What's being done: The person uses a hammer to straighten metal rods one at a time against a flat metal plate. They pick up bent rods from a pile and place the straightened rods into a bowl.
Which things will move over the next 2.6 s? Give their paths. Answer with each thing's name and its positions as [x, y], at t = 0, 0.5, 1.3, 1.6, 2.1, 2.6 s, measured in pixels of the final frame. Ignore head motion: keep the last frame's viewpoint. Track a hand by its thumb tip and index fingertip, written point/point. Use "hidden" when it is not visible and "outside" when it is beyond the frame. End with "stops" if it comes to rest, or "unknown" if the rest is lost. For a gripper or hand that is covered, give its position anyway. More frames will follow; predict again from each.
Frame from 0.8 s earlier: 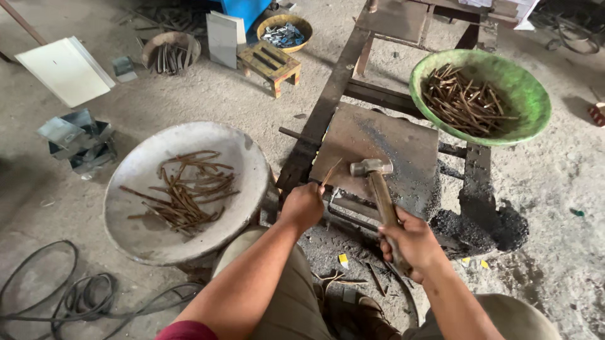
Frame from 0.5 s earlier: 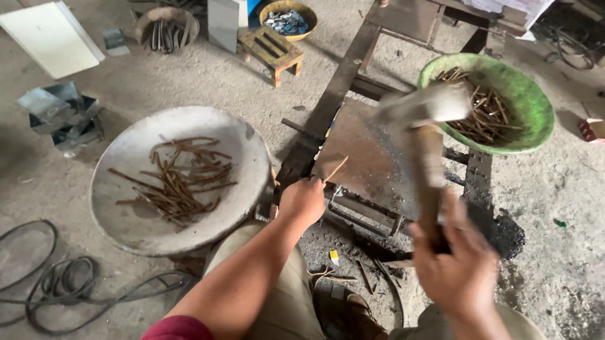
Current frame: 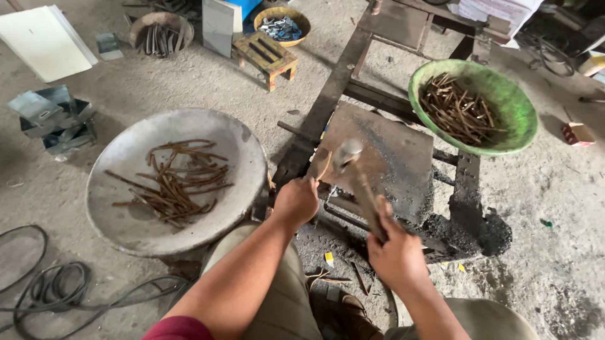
wooden-handled steel hammer: [362, 187] [413, 167] [354, 186] [440, 139] [379, 172] [371, 169]
right hand: [375, 231]/[385, 197] [391, 218]/[400, 208] [365, 232]/[375, 193] [417, 214]/[445, 183] [380, 219]/[397, 185] [373, 222]/[379, 194]

